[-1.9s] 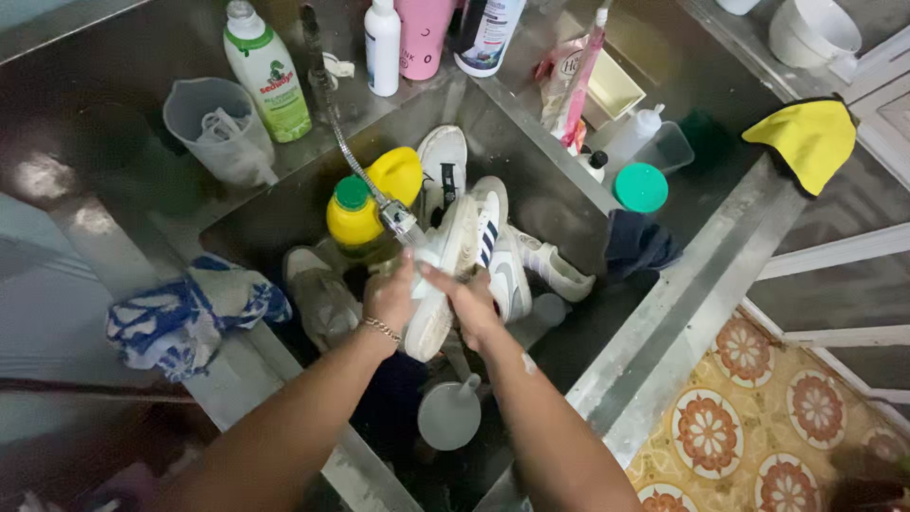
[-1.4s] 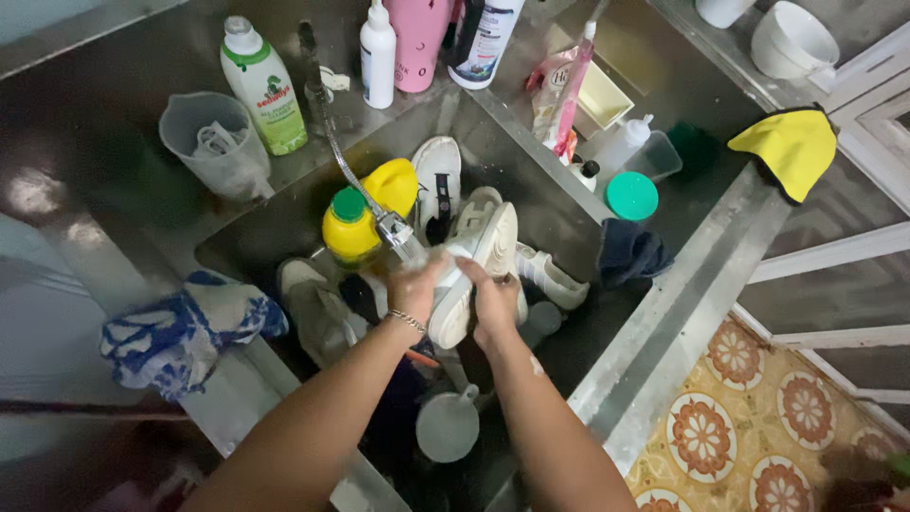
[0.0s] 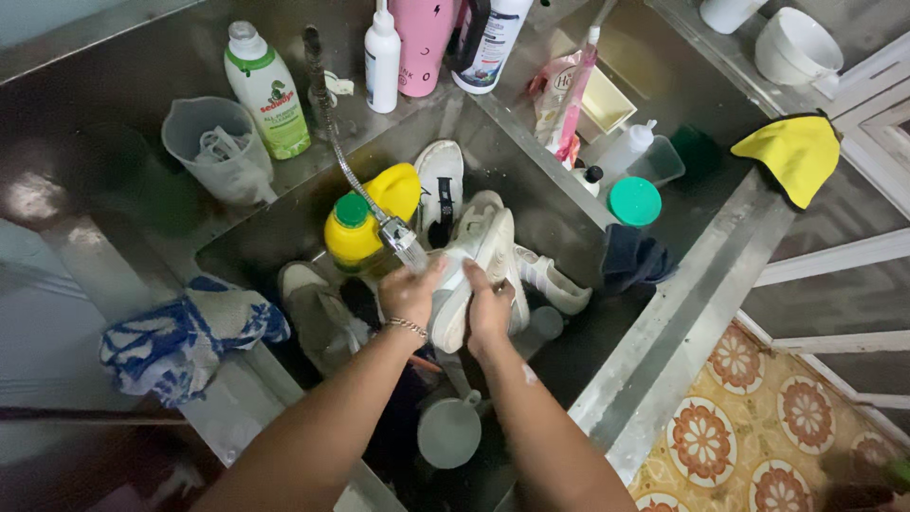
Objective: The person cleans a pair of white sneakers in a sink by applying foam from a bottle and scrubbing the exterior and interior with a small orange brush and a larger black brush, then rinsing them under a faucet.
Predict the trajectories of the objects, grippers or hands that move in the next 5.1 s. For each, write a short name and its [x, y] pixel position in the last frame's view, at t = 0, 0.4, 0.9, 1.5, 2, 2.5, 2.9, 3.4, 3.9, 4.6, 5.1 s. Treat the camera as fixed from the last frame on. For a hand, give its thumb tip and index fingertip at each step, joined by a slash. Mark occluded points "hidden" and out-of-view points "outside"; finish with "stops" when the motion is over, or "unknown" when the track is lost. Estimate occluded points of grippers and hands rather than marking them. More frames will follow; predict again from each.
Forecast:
white sneaker with cream sole: [471, 276] [469, 275] [465, 272] [451, 284] [445, 291] [446, 292] [448, 311] [405, 413] [388, 453] [427, 468] [427, 463]
white scrub brush: hidden hidden hidden hidden hidden hidden hidden hidden [497, 469] [481, 480] [482, 466]
left hand: [445, 259]/[439, 264] [454, 268]/[448, 271] [432, 267]/[429, 276] [403, 277]/[412, 287] [410, 269]/[420, 279] [439, 251]/[465, 270] [454, 296]/[469, 295] [384, 392]/[409, 369] [391, 437]/[391, 390] [443, 453]/[449, 419] [441, 448]/[448, 419]
right hand: [470, 263]/[500, 275] [475, 262]/[485, 268] [443, 279]/[492, 264] [420, 300]/[498, 259] [417, 313]/[496, 255] [447, 296]/[478, 276] [496, 339]/[491, 318] [426, 454]/[419, 435] [509, 511]/[516, 467] [482, 509]/[484, 470] [479, 502]/[483, 463]

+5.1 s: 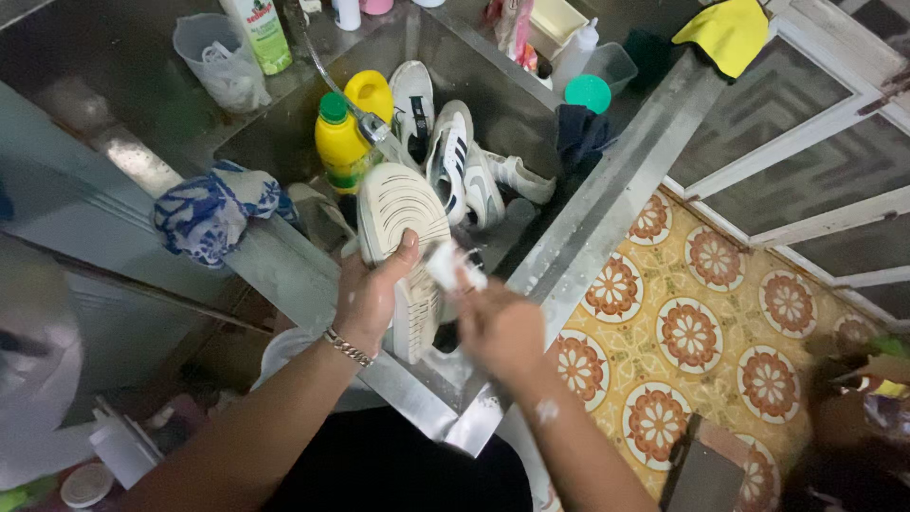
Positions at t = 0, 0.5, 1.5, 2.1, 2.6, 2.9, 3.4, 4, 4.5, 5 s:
white sneaker with cream sole: [404, 259] [403, 264] [400, 268] [413, 280] [416, 281] [413, 280] [406, 270] [409, 228] [410, 225] [411, 206]
white scrub brush: [454, 269] [447, 283] [440, 296] [440, 304] [436, 296] [451, 280] [443, 282] hidden hidden hidden
left hand: [411, 237]/[419, 231] [412, 243]/[418, 233] [408, 252]/[411, 243] [409, 257]/[419, 254] [387, 248]/[415, 256] [395, 254]/[419, 263] [386, 235]/[406, 247] [376, 157]/[416, 169] [398, 166]/[422, 179] [389, 160]/[411, 173]
right hand: [454, 299]/[453, 264] [448, 308]/[449, 270] [447, 325]/[452, 318] [446, 333]/[442, 300] [445, 327]/[447, 307] [449, 320]/[450, 302] [446, 316]/[446, 295] [454, 211]/[449, 227] [421, 173]/[419, 179] [421, 152]/[414, 163]

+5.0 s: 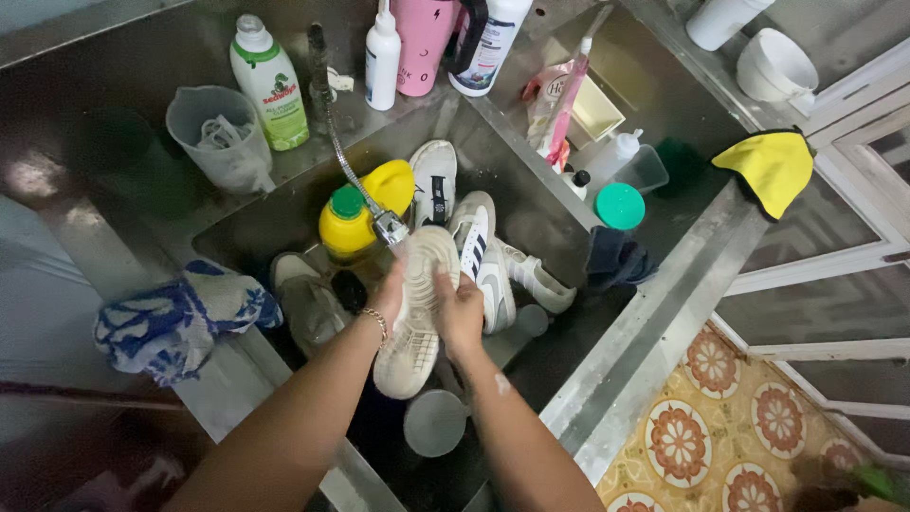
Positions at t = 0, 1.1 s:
white sneaker with cream sole: [418, 311] [463, 274]
left hand: [401, 253]/[421, 263] [442, 271]/[435, 266]
right hand: [440, 268]/[430, 272] [440, 270]/[503, 264]

